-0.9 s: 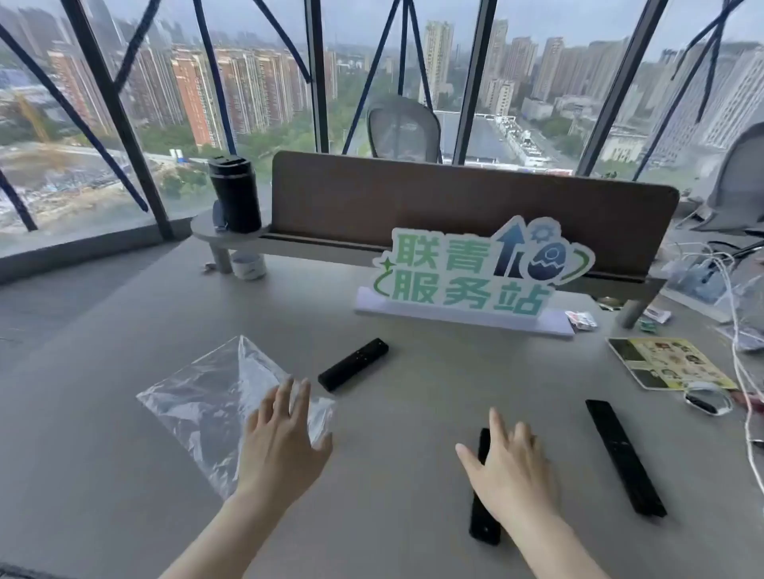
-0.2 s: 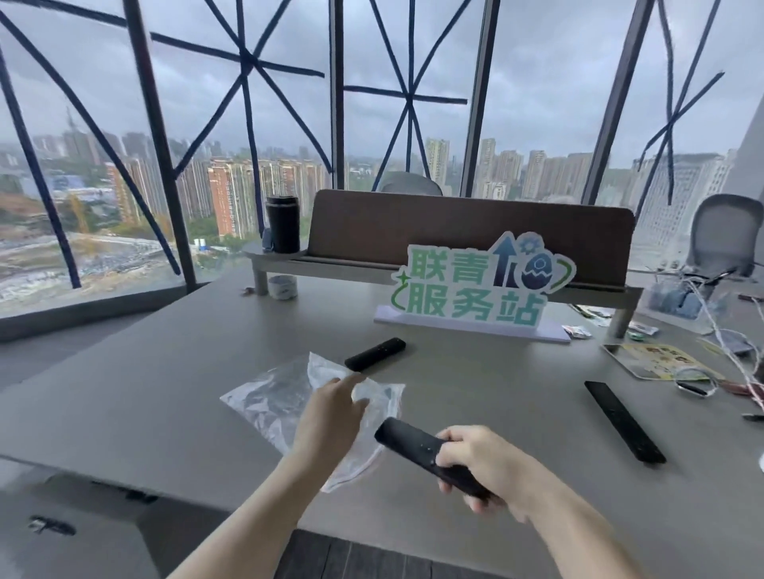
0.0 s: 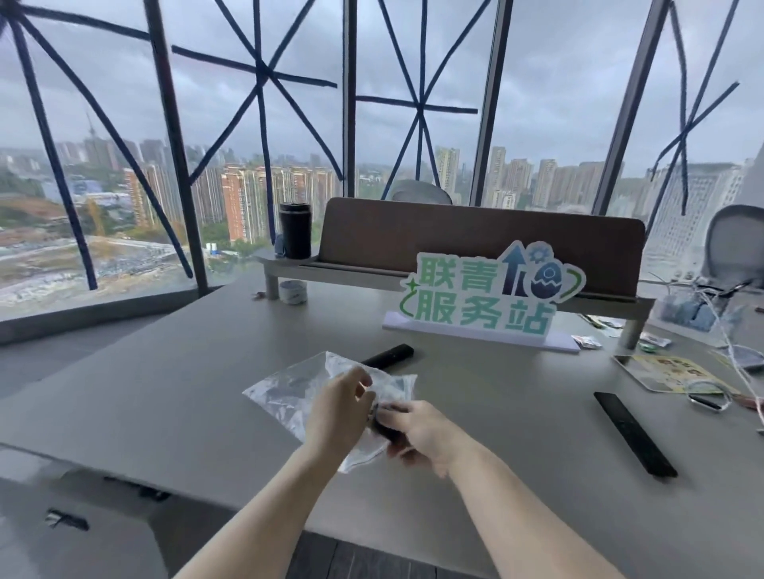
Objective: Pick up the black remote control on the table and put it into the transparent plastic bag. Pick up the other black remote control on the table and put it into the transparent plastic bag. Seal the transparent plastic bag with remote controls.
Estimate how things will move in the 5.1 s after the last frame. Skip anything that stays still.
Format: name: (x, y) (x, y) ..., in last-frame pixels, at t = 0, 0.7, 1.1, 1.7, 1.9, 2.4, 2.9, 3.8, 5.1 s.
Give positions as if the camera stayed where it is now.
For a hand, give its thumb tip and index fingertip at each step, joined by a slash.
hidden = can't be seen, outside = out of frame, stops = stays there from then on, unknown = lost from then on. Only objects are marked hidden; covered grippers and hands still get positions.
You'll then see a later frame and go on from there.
transparent plastic bag: (322, 404) (320, 395) (330, 391) (380, 406) (381, 408) (447, 392) (508, 423) (493, 426) (552, 423)
short black remote control: (386, 426) (356, 422) (356, 422) (356, 422) (356, 422) hidden hidden hidden hidden
short black remote control: (387, 358) (376, 362) (427, 378) hidden hidden hidden hidden hidden hidden
long black remote control: (634, 432) (634, 432) (634, 432) (634, 432) (634, 432) (623, 438) (622, 452) hidden (546, 469)
left hand: (370, 393)/(370, 386) (333, 377)/(336, 383) (370, 366)/(374, 369) (421, 370)/(423, 371) (421, 382)/(424, 387) (507, 343)/(504, 345) (551, 375)/(552, 379) (453, 435)/(464, 427) (496, 300)/(506, 307)
right hand: (376, 414)/(370, 420) (405, 365)/(381, 346) (432, 394)/(433, 388) (470, 437)/(452, 431) (586, 437)/(580, 419) (638, 475)/(645, 470) (687, 499)/(669, 488) (592, 421)/(563, 412) (559, 298)/(567, 277)

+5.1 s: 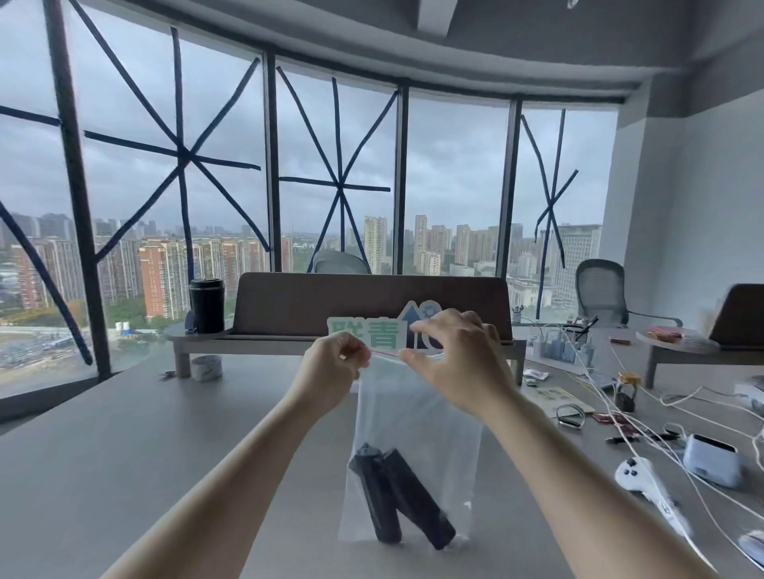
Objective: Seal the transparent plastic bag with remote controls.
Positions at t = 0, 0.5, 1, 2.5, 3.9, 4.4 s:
transparent plastic bag: (413, 454) (415, 456) (412, 456) (408, 455) (311, 435) (232, 363)
long black remote control: (418, 499) (426, 504) (424, 513) (417, 516) (325, 511) (248, 386)
left hand: (364, 355)/(368, 360) (378, 357)/(378, 362) (376, 355)/(376, 359) (366, 352)/(368, 360) (243, 348)/(253, 344) (175, 337)/(177, 336)
right hand: (401, 349)/(413, 331) (387, 360)/(391, 365) (385, 356)/(391, 366) (376, 355)/(381, 364) (365, 337)/(378, 353) (266, 332)/(269, 342)

